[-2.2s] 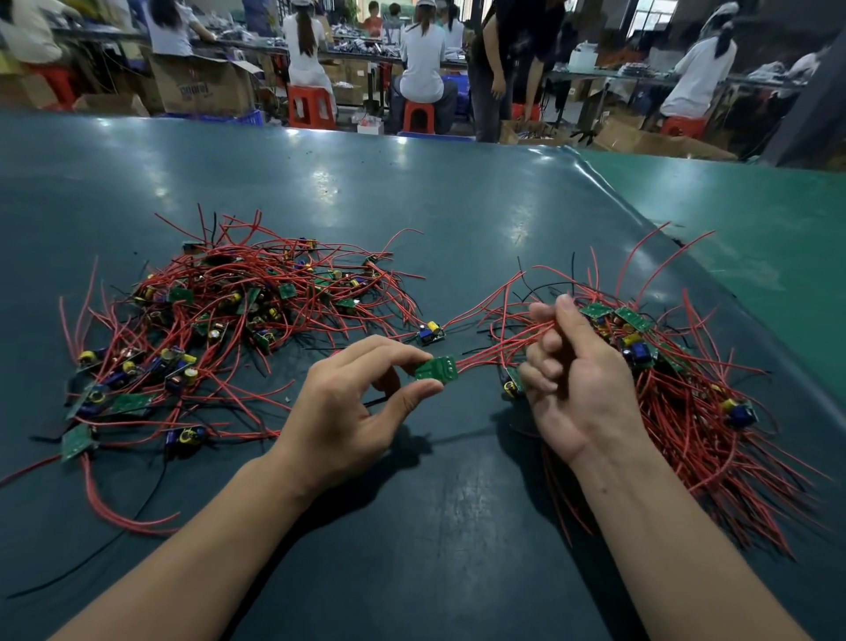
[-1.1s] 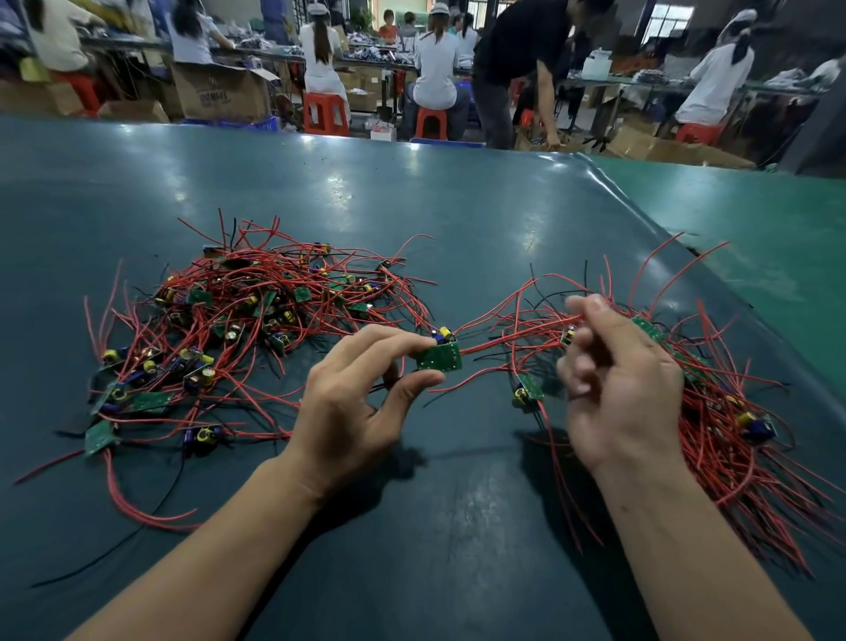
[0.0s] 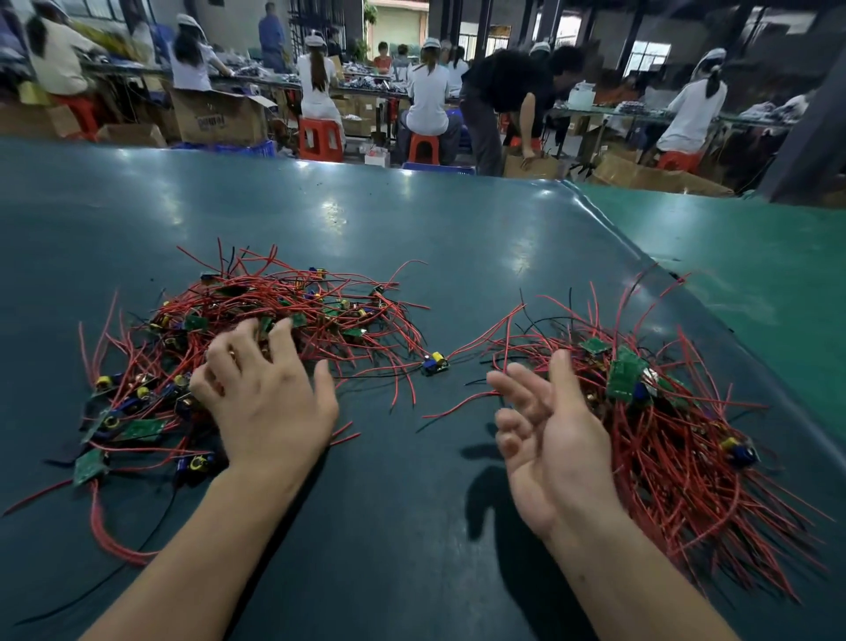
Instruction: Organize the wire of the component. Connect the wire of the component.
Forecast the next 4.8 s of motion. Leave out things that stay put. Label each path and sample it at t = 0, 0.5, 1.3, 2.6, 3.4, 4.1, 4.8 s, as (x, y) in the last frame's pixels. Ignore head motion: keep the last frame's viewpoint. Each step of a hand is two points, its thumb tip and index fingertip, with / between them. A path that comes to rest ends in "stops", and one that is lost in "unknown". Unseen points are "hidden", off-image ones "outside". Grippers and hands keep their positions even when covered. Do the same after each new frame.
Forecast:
small green circuit board with red wires: (624, 374) (597, 399) (554, 438) (554, 438) hidden hidden hidden
small green circuit board with red and black wires: hidden hidden hidden (273, 319) (432, 384) (451, 400) (431, 384)
left hand: (321, 366)/(282, 330) (285, 370)/(272, 364) (385, 365)/(395, 354) (281, 320)/(279, 300) (435, 385)/(442, 405) (461, 413)/(465, 410) (429, 387)/(436, 418)
right hand: (555, 347)/(508, 365) (501, 365)/(480, 373) (385, 449)/(390, 387) (425, 416)/(435, 405) (452, 380)/(440, 389) (460, 385)/(460, 395) (569, 343)/(549, 354)

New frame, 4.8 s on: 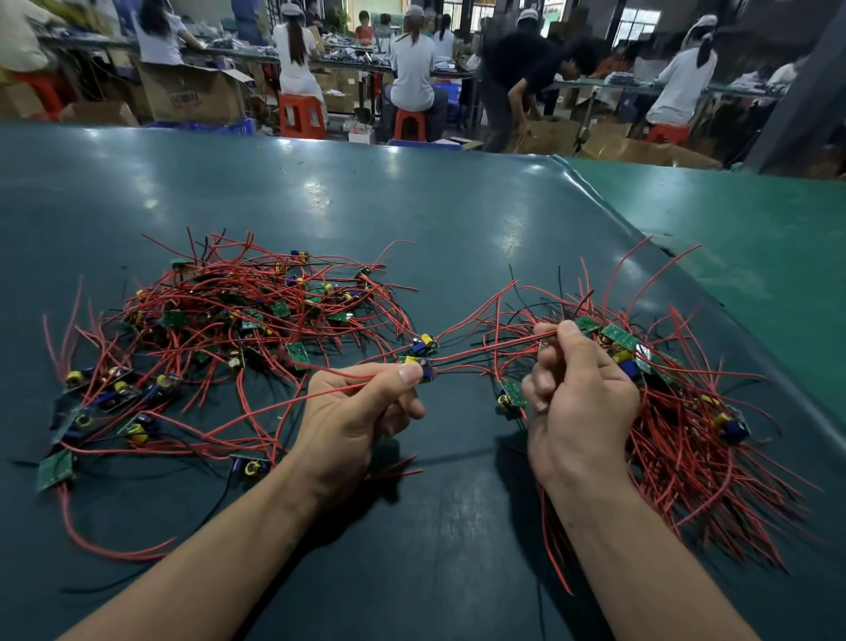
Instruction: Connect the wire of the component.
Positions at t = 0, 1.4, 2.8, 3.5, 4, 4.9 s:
small green circuit board with red and black wires: (418, 369) (403, 392) (615, 344) hidden hidden hidden
small wired circuit board with blue and yellow parts: (422, 345) (422, 345) (422, 345) (449, 351) (489, 356) (417, 342)
left hand: (416, 372)/(424, 403) (432, 390)/(394, 385) (353, 370)/(333, 348) (365, 344)/(367, 340) (272, 302)/(348, 295) (422, 363)/(416, 371)
right hand: (559, 322)/(539, 334) (461, 349)/(439, 354) (587, 321)/(526, 338) (481, 335)/(452, 362) (492, 342)/(481, 356) (439, 370)/(426, 342)

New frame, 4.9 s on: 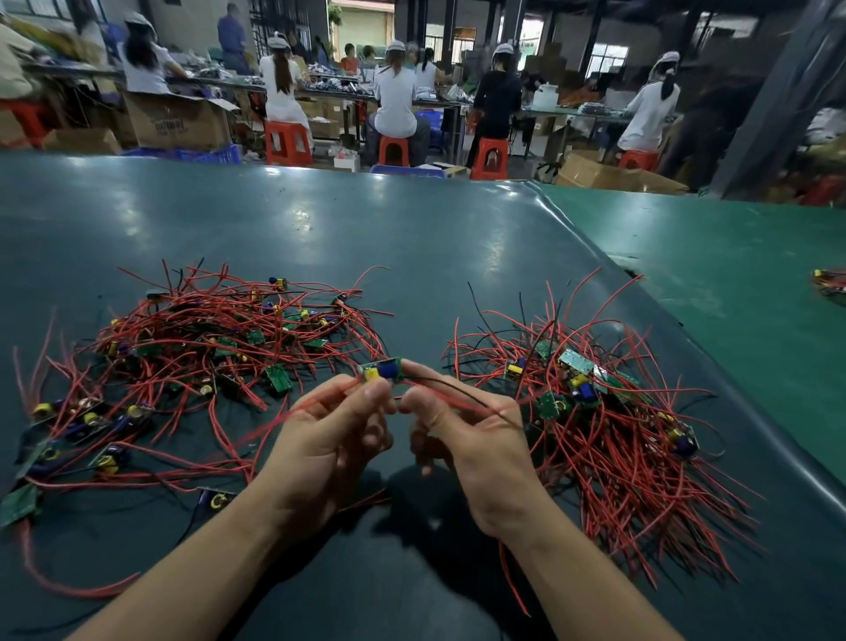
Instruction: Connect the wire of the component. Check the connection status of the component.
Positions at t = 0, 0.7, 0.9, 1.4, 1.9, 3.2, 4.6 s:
small wired circuit board with blue and yellow parts: (382, 370) (372, 377) (363, 373) (373, 397) (412, 417) (543, 352) (517, 383)
left hand: (387, 391)/(382, 398) (379, 392)/(361, 407) (376, 385)/(342, 399) (385, 404)/(365, 425) (413, 422)/(411, 443) (335, 373)/(351, 396) (285, 388)/(269, 368)
right hand: (402, 397)/(390, 370) (455, 357)/(436, 363) (493, 345)/(475, 355) (445, 366)/(432, 371) (480, 349)/(457, 364) (512, 368)/(528, 366) (437, 384)/(431, 428)

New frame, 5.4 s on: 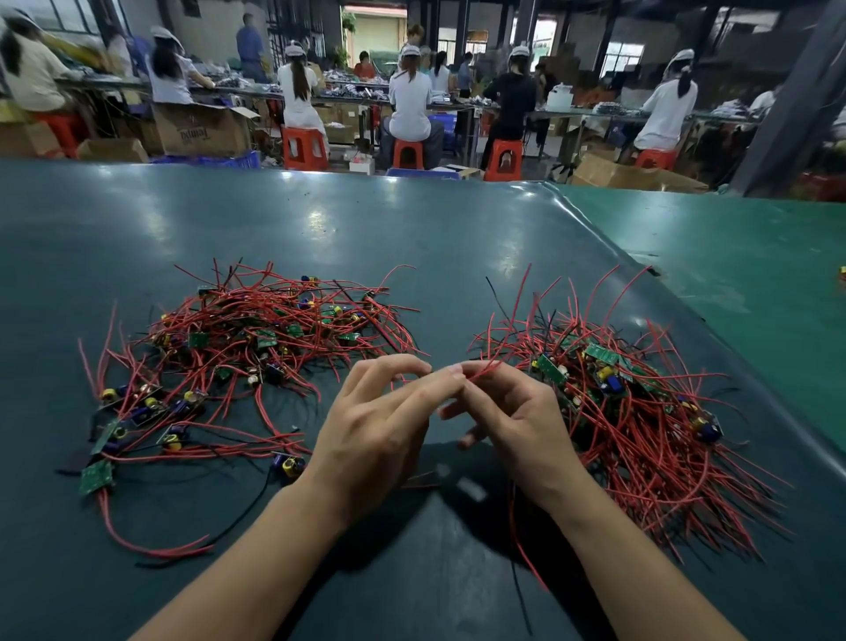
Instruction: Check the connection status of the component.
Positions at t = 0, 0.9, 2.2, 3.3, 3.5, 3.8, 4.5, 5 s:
small green circuit board with red and black wires: hidden (431, 375) (428, 404) (418, 365) (422, 360) (444, 376) (436, 403) (376, 349)
left hand: (426, 389)/(453, 367) (422, 373)/(427, 369) (439, 422)/(447, 424) (412, 380)/(414, 360) (412, 373)/(416, 357) (440, 381)/(430, 374) (443, 409)/(429, 413) (379, 357)/(366, 351)
right hand: (459, 385)/(448, 374) (463, 396)/(445, 377) (507, 342)/(449, 378) (430, 393)/(420, 378) (458, 374)/(438, 363) (456, 367)/(439, 359) (514, 337)/(495, 339) (469, 379)/(460, 411)

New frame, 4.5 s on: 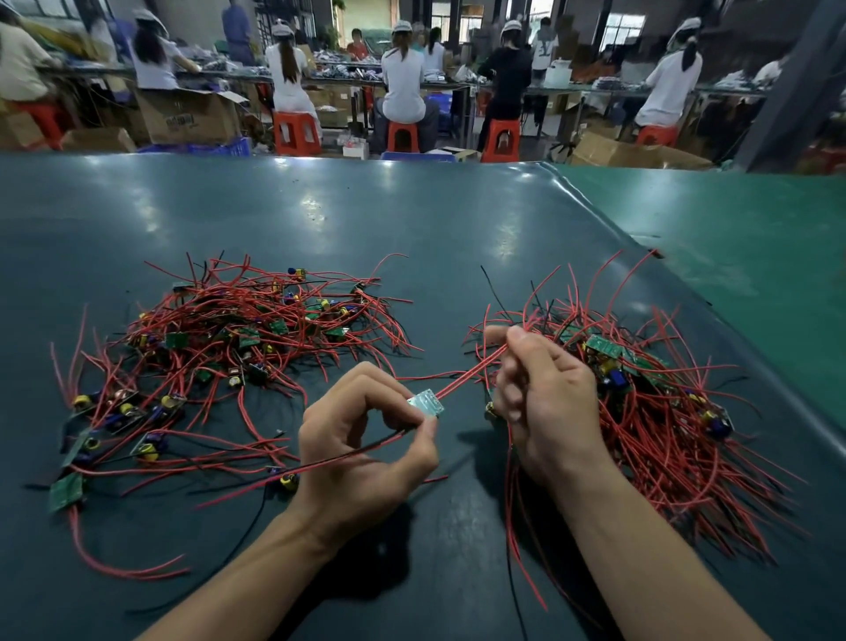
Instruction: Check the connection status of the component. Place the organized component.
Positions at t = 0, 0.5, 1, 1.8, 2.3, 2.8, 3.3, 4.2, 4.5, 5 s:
small green circuit board with red and black wires: (424, 404) (358, 348) (542, 290) (573, 360) (573, 360) (573, 360) (573, 360) (573, 360) hidden hidden
small wired circuit board with blue and yellow parts: (282, 480) (282, 480) (282, 480) (286, 480) (335, 290) (431, 376) (428, 387) (420, 378) (409, 374) (399, 363)
left hand: (431, 412)/(417, 417) (362, 357)/(348, 351) (581, 330)/(529, 261) (287, 502)/(292, 467) (341, 290)/(335, 264) (426, 395)/(410, 375) (449, 406)/(430, 391) (424, 393)/(398, 394) (429, 412)/(387, 393) (399, 378)/(388, 384)
right hand: (508, 330)/(487, 333) (459, 379)/(451, 413) (429, 414)/(428, 419) (447, 376)/(466, 422) (493, 355)/(477, 379) (447, 374)/(442, 377) (443, 371)/(440, 381) (496, 340)/(488, 369) (534, 331)/(524, 351) (511, 339)/(471, 358)

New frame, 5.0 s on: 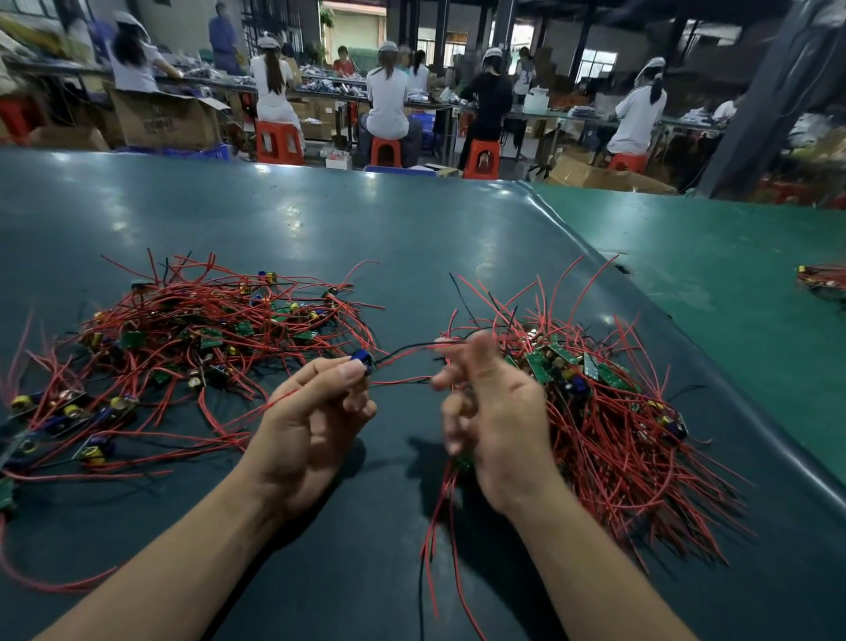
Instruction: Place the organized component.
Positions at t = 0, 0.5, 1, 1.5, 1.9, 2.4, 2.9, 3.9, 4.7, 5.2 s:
small wired circuit board with blue and yellow parts: (360, 361) (373, 379) (353, 362) (384, 392) (368, 388) (353, 361) (396, 380) (540, 377) stops
small wired circuit board with blue and yellow parts: hidden hidden hidden hidden hidden hidden hidden hidden (429, 361) (451, 380)
left hand: (360, 378)/(348, 383) (374, 397)/(350, 398) (363, 367)/(347, 361) (399, 395)/(393, 363) (388, 396)/(383, 366) (369, 369)/(351, 337) (399, 390)/(389, 375) (215, 381)/(187, 369) (382, 396)/(406, 378) (425, 428)/(425, 415)
right hand: (472, 339)/(435, 360) (481, 338)/(482, 358) (484, 345)/(474, 347) (415, 370)/(406, 376) (469, 342)/(444, 349) (480, 342)/(448, 375) (396, 398)/(395, 370) (449, 354)/(418, 389) (409, 381)/(405, 350) (419, 377)/(429, 369)

